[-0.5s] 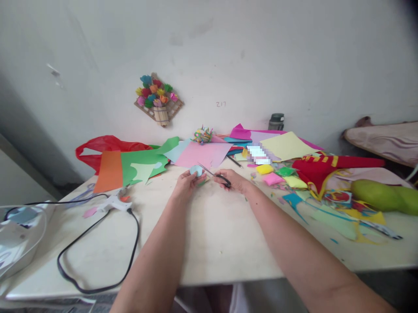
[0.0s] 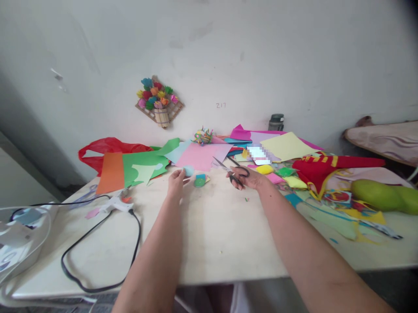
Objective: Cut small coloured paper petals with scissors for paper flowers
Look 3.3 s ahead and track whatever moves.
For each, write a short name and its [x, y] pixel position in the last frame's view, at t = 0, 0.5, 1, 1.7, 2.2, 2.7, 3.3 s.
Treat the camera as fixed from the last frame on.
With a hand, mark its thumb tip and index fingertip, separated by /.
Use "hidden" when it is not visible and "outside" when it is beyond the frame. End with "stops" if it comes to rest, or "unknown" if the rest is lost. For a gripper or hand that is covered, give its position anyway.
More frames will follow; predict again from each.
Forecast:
black-handled scissors: [232, 173] [233, 182] [229, 176] [222, 168] [225, 163] [225, 165] [218, 168]
light blue paper petal: [189, 171] [188, 180] hidden hidden hidden hidden hidden
green paper petal: [199, 183] [199, 183] [200, 181] [203, 180] [205, 177] [204, 174] [207, 174]
blue and yellow paper scrap: [202, 177] [202, 177] [202, 177] [202, 177] [217, 173] [218, 179] hidden
left hand: [188, 168]/[187, 173] [186, 177]/[183, 181] [201, 183]/[194, 181] [204, 179]/[200, 181] [205, 180]/[203, 178] [205, 175]/[201, 180] [207, 175]/[206, 183]
right hand: [229, 168]/[226, 178] [223, 183]/[233, 186] [218, 176]/[227, 180] [214, 174]/[219, 168] [220, 169]/[222, 162] [219, 169]/[222, 165] [211, 174]/[215, 168]

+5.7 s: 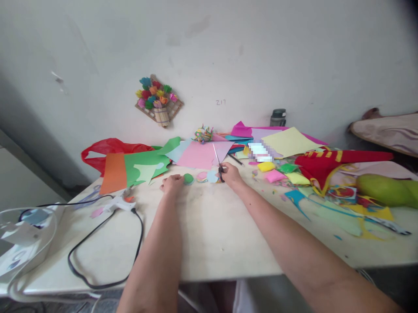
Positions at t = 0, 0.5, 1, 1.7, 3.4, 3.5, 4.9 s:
green paper petal: [188, 178] [195, 171] [205, 170] [206, 178] hidden [188, 180] [184, 181]
light blue paper petal: [212, 176] [210, 184] [210, 184] [210, 184] [210, 184] [210, 184] [210, 176]
left hand: [185, 178]/[183, 180] [191, 171]/[191, 175] [201, 172]/[201, 174] [206, 178]/[202, 179] unknown
right hand: [216, 175]/[217, 167] [215, 176]/[215, 169] [210, 170]/[214, 166] [209, 174]/[213, 167] [210, 175]/[214, 178] [210, 174]/[215, 177] [212, 178]/[213, 168]

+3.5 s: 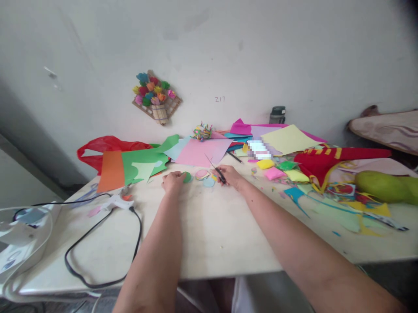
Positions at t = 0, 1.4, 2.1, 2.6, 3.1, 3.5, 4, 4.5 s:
light blue paper petal: [208, 182] [209, 174] [210, 179] [204, 173] [201, 174] stops
left hand: [187, 173]/[185, 176] [210, 180]/[205, 180] [209, 175]/[205, 177] [204, 169]/[200, 170] [203, 171]/[200, 169] [203, 171]/[199, 173] stops
right hand: [210, 172]/[214, 175] [211, 176]/[212, 166] [209, 172]/[214, 165] [207, 175]/[211, 169] [212, 178]/[212, 177] [210, 179]/[212, 178] [210, 178]/[215, 180] [209, 179]/[214, 181]

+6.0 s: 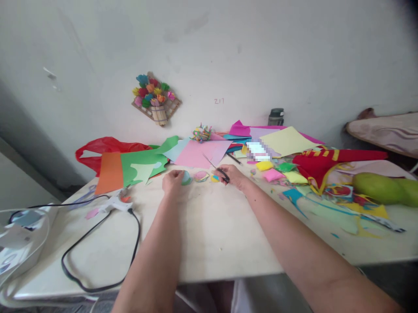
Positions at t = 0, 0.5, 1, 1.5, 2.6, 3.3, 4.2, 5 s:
black-handled scissors: [219, 171] [222, 169] [223, 162] [219, 166] [217, 165] [219, 164] [216, 163] [221, 161]
pink paper petal: [199, 176] [199, 176] [199, 176] [202, 174] [206, 172] [207, 175] [207, 176] [186, 180]
left hand: [183, 172]/[183, 173] [183, 174]/[182, 178] [191, 172]/[190, 173] [202, 176]/[199, 174] [202, 171]/[197, 167] [210, 175]/[204, 176] [205, 171]/[201, 175] [185, 176]/[181, 180]
right hand: [212, 174]/[217, 175] [213, 170]/[218, 171] [221, 171]/[224, 164] [218, 173]/[219, 168] [211, 173]/[215, 168] [214, 168]/[216, 164] [213, 170]/[213, 164] [217, 169]/[219, 164]

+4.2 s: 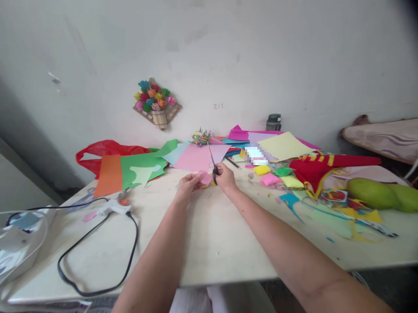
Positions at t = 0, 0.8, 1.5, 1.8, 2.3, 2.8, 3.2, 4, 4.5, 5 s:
black-handled scissors: [214, 167] [219, 165] [213, 171] [206, 174] [206, 176] [206, 176] [206, 175] [209, 174] [213, 170] [216, 170]
pink paper petal: [206, 179] [184, 183] hidden hidden hidden hidden hidden hidden [194, 167] [205, 173]
left hand: [203, 175]/[200, 179] [183, 179]/[180, 183] [199, 179]/[193, 182] [199, 180]/[197, 182] [199, 180]/[198, 182] [199, 181]/[197, 182] [201, 179]/[198, 181] [198, 175]/[199, 177] [190, 167]/[190, 169] [203, 171]/[200, 176]
right hand: [211, 173]/[211, 167] [215, 172]/[217, 167] [213, 177]/[212, 171] [209, 180]/[207, 174] [209, 182]/[208, 176] [209, 183]/[208, 176] [209, 182]/[208, 176] [210, 180]/[209, 173] [210, 178]/[212, 171] [208, 173]/[212, 168]

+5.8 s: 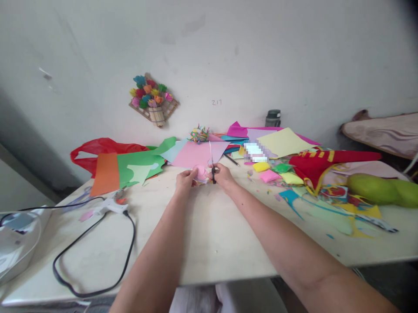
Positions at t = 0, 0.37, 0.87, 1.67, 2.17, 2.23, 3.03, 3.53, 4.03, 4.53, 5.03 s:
pink paper petal: [199, 172] [191, 169] [183, 178] hidden hidden hidden hidden hidden [183, 183] [183, 183] hidden
pink paper petal: hidden [202, 173] [203, 173] [200, 174] [193, 175] [191, 176] hidden hidden hidden hidden hidden
pale yellow paper petal: hidden hidden hidden hidden [203, 174] [202, 174] [201, 176] [197, 175] [179, 174] [182, 178] hidden
left hand: [198, 168]/[197, 176] [191, 167]/[188, 174] [179, 174]/[178, 180] [203, 173]/[197, 179] [196, 172]/[194, 176] [194, 171]/[191, 173] [192, 172]/[189, 175] [197, 173]/[194, 179] [184, 171]/[184, 171] [179, 176]/[178, 174] [200, 174]/[197, 176]

